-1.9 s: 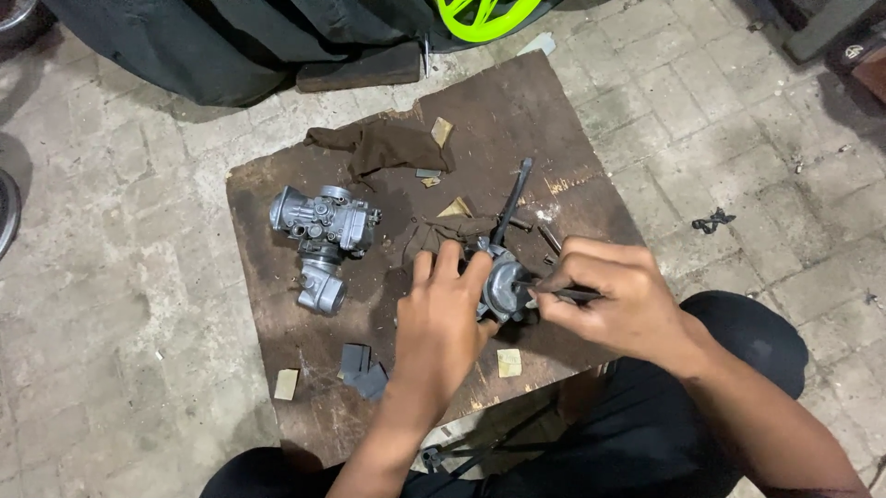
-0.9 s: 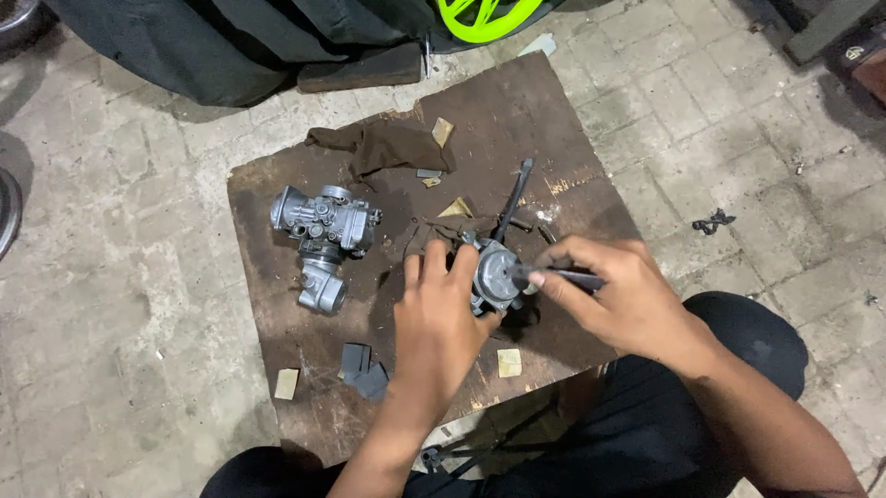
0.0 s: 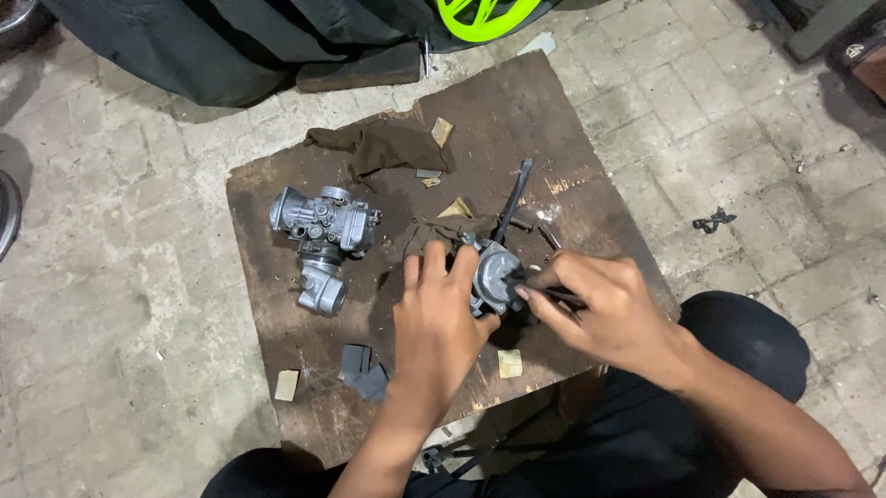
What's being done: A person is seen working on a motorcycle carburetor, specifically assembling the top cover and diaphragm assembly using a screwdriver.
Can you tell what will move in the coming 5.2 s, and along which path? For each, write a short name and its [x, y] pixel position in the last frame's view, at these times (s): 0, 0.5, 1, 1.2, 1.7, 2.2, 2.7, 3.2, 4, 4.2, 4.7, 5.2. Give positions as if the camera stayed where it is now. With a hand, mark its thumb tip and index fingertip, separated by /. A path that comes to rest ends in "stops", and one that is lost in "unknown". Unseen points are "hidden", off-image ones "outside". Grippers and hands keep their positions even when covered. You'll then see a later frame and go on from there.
right hand: [529, 285]/[536, 288] [527, 289]/[542, 295] [531, 288]/[541, 291] [535, 285]/[545, 292] [537, 286]/[543, 293] [539, 285]/[543, 290] [519, 289]/[515, 292] [518, 287]/[511, 286] [521, 286]/[513, 287] [526, 278]/[521, 282] [529, 279]/[531, 286] [539, 293]/[542, 302]

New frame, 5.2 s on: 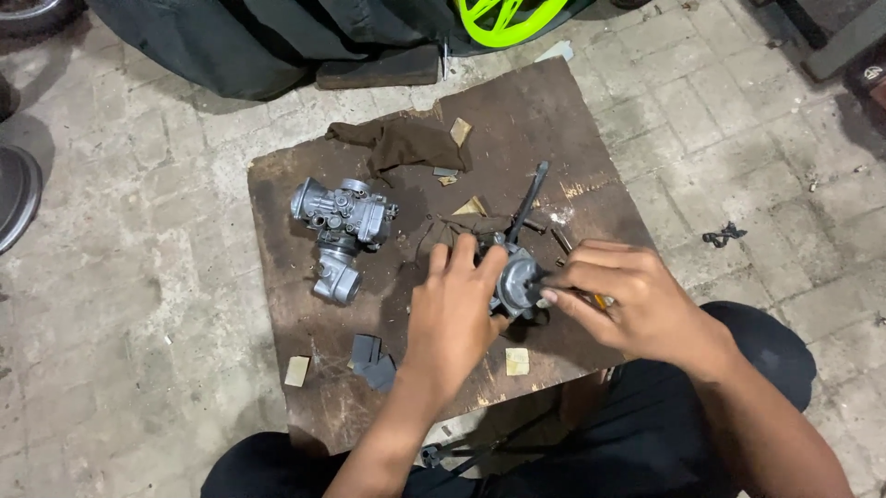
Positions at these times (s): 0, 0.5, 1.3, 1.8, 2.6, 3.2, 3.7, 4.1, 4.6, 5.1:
dark flat screwdriver-like tool: [574, 290] [582, 282] [572, 310] [565, 303] [562, 303] [562, 304] [562, 305] [562, 304] [562, 301] [591, 276]
right hand: [551, 287]/[553, 296] [560, 282]/[561, 287] [540, 302]/[572, 315] [535, 303]/[568, 309] [536, 294]/[558, 305] [538, 289]/[554, 303] [536, 295]/[555, 306] [536, 295]/[554, 305] [539, 289]/[550, 299] [571, 269]/[574, 272]

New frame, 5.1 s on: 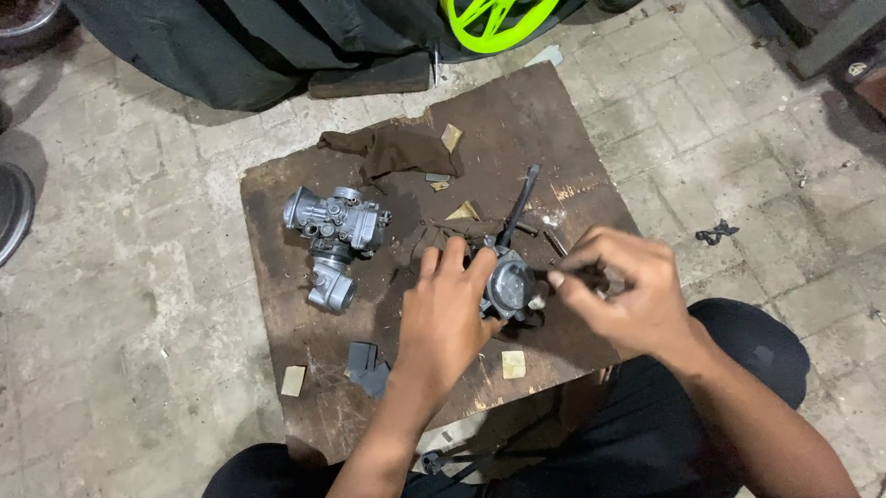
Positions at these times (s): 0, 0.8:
silver carburetor with round top cover: [497, 282] [488, 255]
left hand: [493, 326]/[482, 276] [474, 283]/[482, 278]

